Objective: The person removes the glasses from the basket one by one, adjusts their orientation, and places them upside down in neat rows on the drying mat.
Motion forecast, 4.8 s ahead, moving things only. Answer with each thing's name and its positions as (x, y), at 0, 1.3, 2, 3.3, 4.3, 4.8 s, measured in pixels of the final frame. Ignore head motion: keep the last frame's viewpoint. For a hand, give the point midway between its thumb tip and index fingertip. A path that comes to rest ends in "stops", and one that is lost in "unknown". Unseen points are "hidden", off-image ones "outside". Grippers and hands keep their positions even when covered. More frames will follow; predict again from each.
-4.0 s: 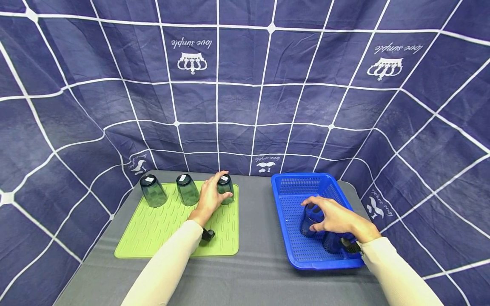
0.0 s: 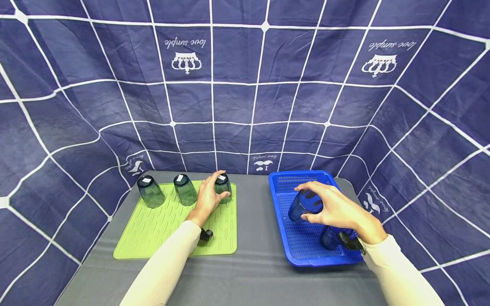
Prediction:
dark translucent drinking glass: (305, 206) (293, 210) (287, 210) (276, 202) (268, 200) (264, 201)
right hand: (297, 205) (284, 212) (282, 213) (280, 210) stops

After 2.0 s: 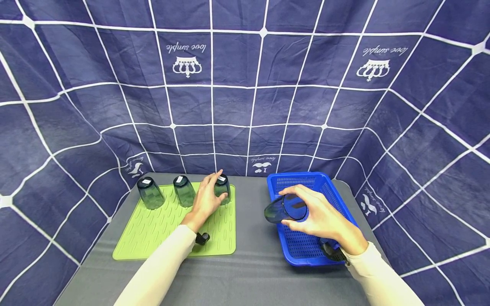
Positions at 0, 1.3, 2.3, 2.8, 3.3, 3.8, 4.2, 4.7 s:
dark translucent drinking glass: (285, 209) (274, 202) (266, 199) (262, 199) (258, 200) (253, 201) stops
left hand: (221, 183) (216, 179) (219, 181) (223, 184) (230, 193) (238, 201) (245, 208) (245, 209)
right hand: (279, 212) (278, 209) (278, 208) (276, 208) (271, 208) (267, 209) stops

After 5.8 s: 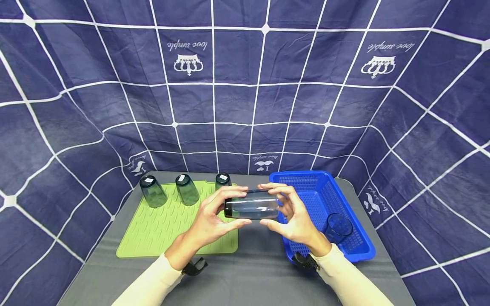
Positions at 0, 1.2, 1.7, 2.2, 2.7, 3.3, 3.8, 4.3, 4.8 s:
dark translucent drinking glass: (251, 205) (241, 203) (226, 198) (215, 196) (202, 195) (188, 196) (179, 195) (173, 195) (166, 197)
left hand: (243, 211) (233, 210) (219, 204) (206, 201) (193, 200) (179, 201) (169, 199) (163, 199) (155, 198)
right hand: (263, 210) (263, 209) (261, 209) (267, 207) (279, 205) (295, 207) (304, 206) (312, 207) (318, 208)

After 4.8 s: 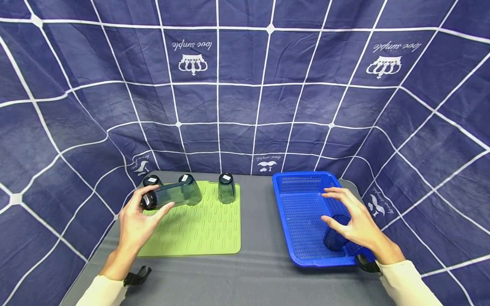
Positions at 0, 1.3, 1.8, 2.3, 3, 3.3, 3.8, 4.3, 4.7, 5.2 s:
dark translucent drinking glass: (169, 196) (151, 205) (147, 209) (144, 212) stops
left hand: (158, 197) (141, 202) (138, 204) (137, 203) (138, 204) stops
right hand: (323, 209) (331, 217) (333, 220) (335, 223) (333, 227) (332, 229) stops

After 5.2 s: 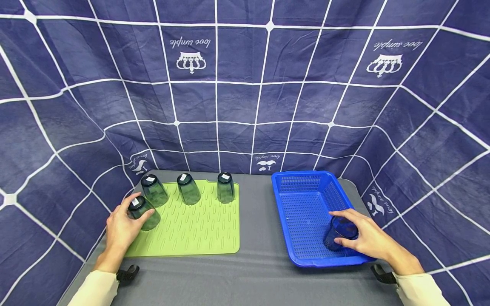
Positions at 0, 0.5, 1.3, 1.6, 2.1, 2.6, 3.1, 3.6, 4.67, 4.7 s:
dark translucent drinking glass: (339, 232) (340, 233) (339, 232) (337, 230) (332, 227) (327, 224) (325, 222) (322, 220) (308, 210) (307, 209)
left hand: (138, 205) (139, 205) (139, 205) (139, 205) (138, 206) (139, 206) (138, 205) (137, 204) (146, 192) (147, 192)
right hand: (330, 231) (331, 230) (330, 229) (329, 229) (327, 227) (324, 227) (321, 225) (318, 222) (307, 216) (306, 216)

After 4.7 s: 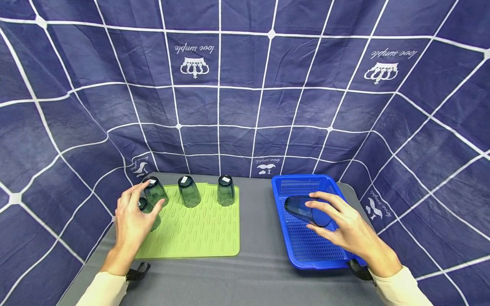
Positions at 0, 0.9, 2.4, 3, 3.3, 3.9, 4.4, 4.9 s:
dark translucent drinking glass: (307, 210) (289, 202) (274, 200) (265, 202) (261, 203) (254, 208) stops
left hand: (149, 193) (171, 188) (223, 192) (236, 198) (241, 201) (249, 208) (249, 212) (250, 214)
right hand: (306, 217) (298, 215) (288, 210) (280, 213) (276, 214) (270, 219) stops

